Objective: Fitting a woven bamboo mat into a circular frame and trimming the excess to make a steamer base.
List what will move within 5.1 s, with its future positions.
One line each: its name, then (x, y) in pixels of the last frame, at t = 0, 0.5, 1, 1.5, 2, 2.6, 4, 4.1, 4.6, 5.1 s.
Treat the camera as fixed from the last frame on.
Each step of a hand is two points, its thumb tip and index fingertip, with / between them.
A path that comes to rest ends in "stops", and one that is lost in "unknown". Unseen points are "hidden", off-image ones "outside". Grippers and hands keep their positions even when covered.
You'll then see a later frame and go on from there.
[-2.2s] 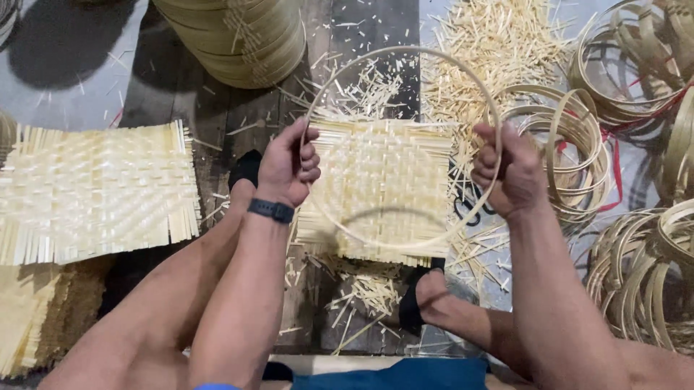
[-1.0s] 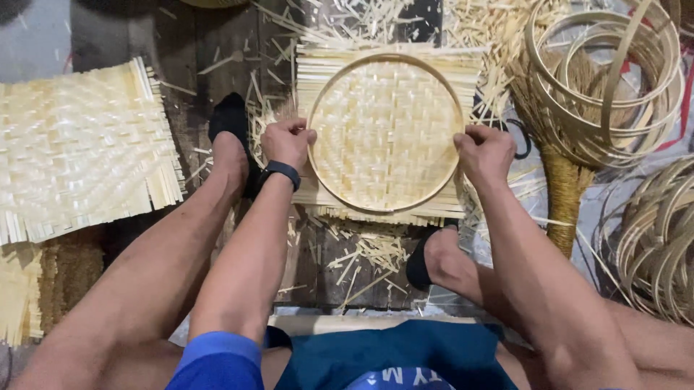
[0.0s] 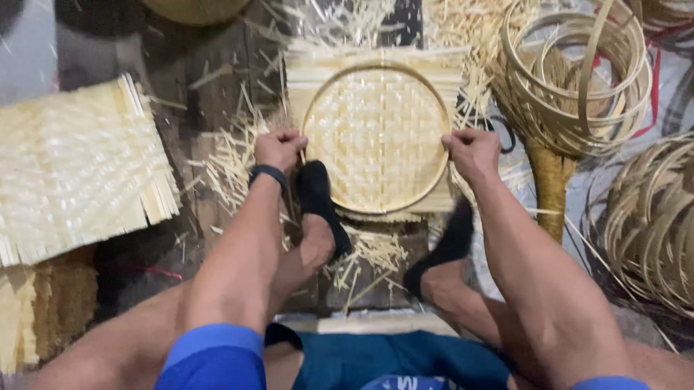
thin bamboo hoop: (375, 139) (376, 139) (380, 143) (382, 149) (374, 152) (373, 137) (366, 164) (365, 163) (364, 150) (365, 148)
woven bamboo mat: (375, 139) (375, 139) (384, 130) (382, 144) (374, 147) (373, 134) (366, 164) (365, 163) (364, 150) (366, 148)
round wooden mold: hidden hidden hidden hidden hidden hidden (366, 165) (365, 164) (364, 150) (365, 148)
large black scissors: (488, 122) (488, 122) (488, 122) (488, 122) (488, 122) (488, 122) (458, 131) (455, 133) (433, 151) (424, 127)
left hand: (305, 145)/(299, 140) (324, 105)/(311, 89) (373, 67)/(376, 64) (376, 66)/(369, 78) (322, 76)/(315, 101) (282, 106)/(285, 126) (373, 111)/(361, 92) (373, 113)/(360, 95) (398, 128)/(343, 116) (400, 126)/(341, 114)
right hand: (446, 138)/(453, 135) (391, 163)/(417, 127) (361, 165)/(361, 144) (416, 71)/(412, 82) (432, 86)/(425, 110) (554, 49)/(536, 87) (471, 161)/(482, 142) (467, 168)/(478, 147) (438, 181)/(461, 172) (444, 154)/(466, 141)

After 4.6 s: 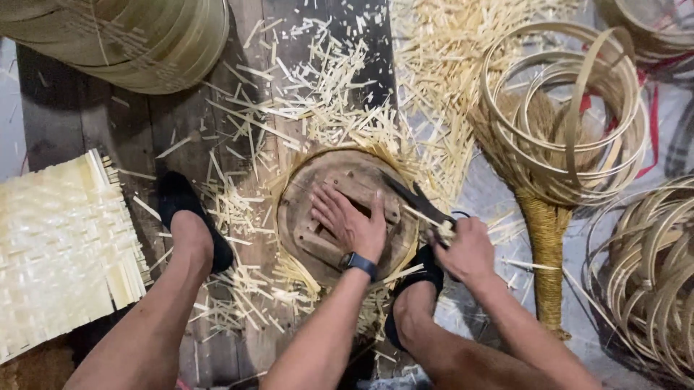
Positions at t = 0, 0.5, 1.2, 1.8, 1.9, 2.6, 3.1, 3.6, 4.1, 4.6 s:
thin bamboo hoop: (347, 217) (348, 215) (351, 217) (348, 216) (348, 218) (344, 219) (337, 219) (336, 219) (334, 226) (325, 224)
round wooden mold: (347, 217) (348, 215) (351, 217) (348, 216) (348, 218) (344, 219) (337, 219) (336, 219) (334, 226) (325, 224)
large black scissors: (425, 208) (415, 181) (445, 181) (426, 174) (407, 166) (437, 183) (436, 180) (423, 181) (452, 179) (425, 177)
left hand: (382, 192)/(323, 181) (384, 189)/(320, 181) (392, 217)/(349, 172) (384, 238)/(362, 181) (385, 241)/(363, 180) (379, 248)/(354, 199) (382, 243)/(348, 199) (367, 262)/(354, 208) (343, 274)/(356, 223) (353, 239)/(331, 191)
right hand: (432, 240)/(457, 229) (438, 209)/(462, 195) (466, 202)/(480, 193) (439, 192)/(458, 182) (433, 188)/(451, 180) (456, 201)/(471, 195) (459, 199)/(471, 191) (446, 198)/(463, 192) (463, 198)/(481, 189) (447, 189)/(465, 194)

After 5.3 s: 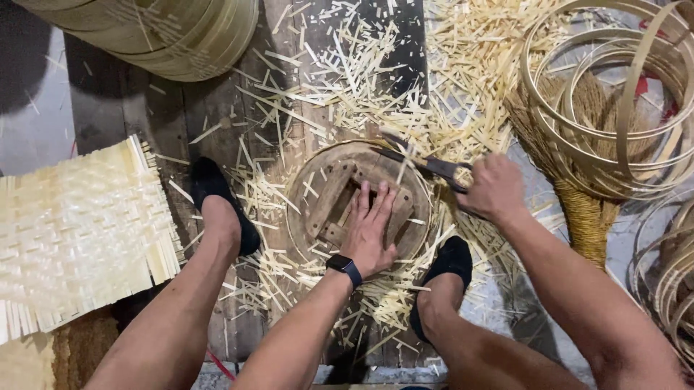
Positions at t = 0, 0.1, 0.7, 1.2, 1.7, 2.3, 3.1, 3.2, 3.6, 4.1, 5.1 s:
thin bamboo hoop: (359, 209) (360, 211) (354, 215) (358, 214) (365, 220) (371, 226) (357, 216) (356, 220) (369, 196) (363, 188) (312, 149)
round wooden mold: (359, 209) (360, 211) (354, 215) (358, 214) (363, 222) (370, 226) (358, 220) (357, 223) (371, 197) (366, 189) (406, 196)
large black scissors: (434, 166) (415, 161) (427, 169) (421, 165) (484, 159) (482, 169) stops
left hand: (390, 245)/(391, 187) (391, 247)/(391, 187) (357, 263)/(397, 223) (398, 240)/(374, 203) (337, 133)/(331, 137) (383, 148)/(369, 149) (293, 228)/(291, 230) (292, 232)/(291, 238) (342, 252)/(326, 244) (338, 239)/(324, 237) (208, 105)/(237, 127)
right hand: (448, 191)/(483, 185) (438, 184)/(463, 165) (453, 180)/(475, 186) (440, 182)/(466, 169) (488, 201)/(520, 175) (428, 211)/(432, 216) (422, 236)/(426, 231) (420, 236)/(425, 231) (435, 226)/(439, 219) (418, 198)/(436, 176) (440, 212)/(419, 205)

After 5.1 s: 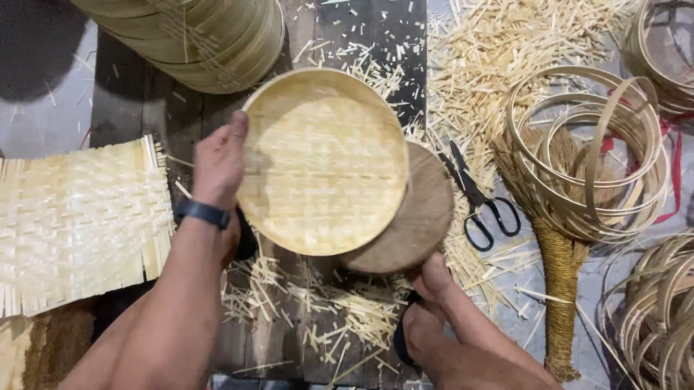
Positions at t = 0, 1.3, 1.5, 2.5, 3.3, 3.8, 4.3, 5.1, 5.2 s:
thin bamboo hoop: (321, 161) outside hidden hidden hidden hidden hidden hidden hidden
woven bamboo mat: (321, 165) outside hidden hidden hidden hidden hidden hidden hidden
woven bamboo mat: (76, 225) (76, 225) (76, 225) (53, 219) (98, 206) (373, 204) (367, 193) stops
round wooden mold: (399, 214) (367, 199) (367, 199) (367, 199) (367, 199) hidden hidden hidden hidden
left hand: (235, 113)/(254, 136) (268, 25)/(272, 30) outside (190, 191)/(121, 165) (173, 209)/(165, 190) (345, 279)/(351, 246) (304, 199)/(298, 193) stops
right hand: (428, 233)/(408, 226) (427, 269)/(427, 264) (424, 270)/(425, 265) (424, 269)/(426, 264) (432, 252)/(433, 248) (438, 216)/(443, 212) (377, 226)/(389, 191) (368, 233)/(370, 198) (373, 234)/(377, 197)

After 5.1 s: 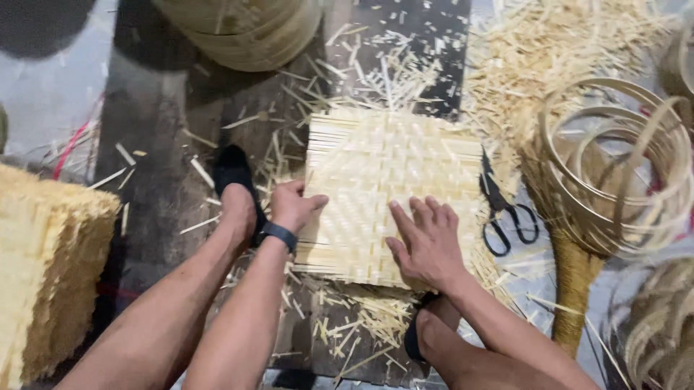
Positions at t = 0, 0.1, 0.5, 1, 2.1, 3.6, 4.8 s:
woven bamboo mat: (390, 197) (392, 195) (381, 203) (403, 194) (403, 194) (403, 194) (418, 173)
thin bamboo hoop: (648, 171) (648, 171) (657, 166) (646, 134) (439, 206) (395, 189) (408, 177)
left hand: (323, 198)/(313, 188) (325, 197)/(317, 189) (321, 200)/(303, 182) (432, 109)/(419, 59) (315, 125)/(317, 158) (323, 178)/(316, 173) (403, 108)/(403, 106)
right hand: (391, 237)/(397, 201) (397, 238)/(405, 201) (609, 204)/(624, 204) outside (572, 144)/(566, 193) (465, 195)/(472, 189) (368, 217)/(374, 196)

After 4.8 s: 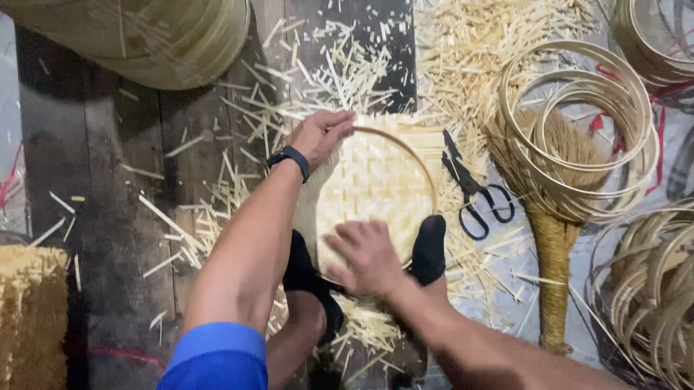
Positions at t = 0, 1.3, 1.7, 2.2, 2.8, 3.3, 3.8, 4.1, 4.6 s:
woven bamboo mat: (374, 197) (366, 205) (361, 220) (354, 226) (365, 231) (373, 237) (370, 232) (363, 230) (362, 230)
thin bamboo hoop: (367, 200) (366, 209) (361, 223) (354, 228) (365, 231) (373, 237) (370, 232) (363, 230) (362, 230)
large black scissors: (471, 187) (471, 187) (471, 187) (471, 187) (471, 187) (471, 187) (477, 210) (471, 240) (453, 210)
left hand: (350, 125)/(352, 120) (300, 149)/(298, 166) (254, 191)/(234, 180) (263, 204)/(286, 207) (306, 222)/(289, 214) (320, 225)/(302, 228) (326, 201)/(307, 193) (364, 211)/(300, 190) (407, 236)/(336, 191)
right hand: (333, 248)/(335, 225) (327, 291)/(316, 258) (474, 204)/(486, 198) (432, 199)/(416, 206) (436, 223)/(437, 215) (444, 217)/(454, 210) (472, 242)/(478, 234) (460, 259)/(481, 263) (451, 227)/(478, 221)

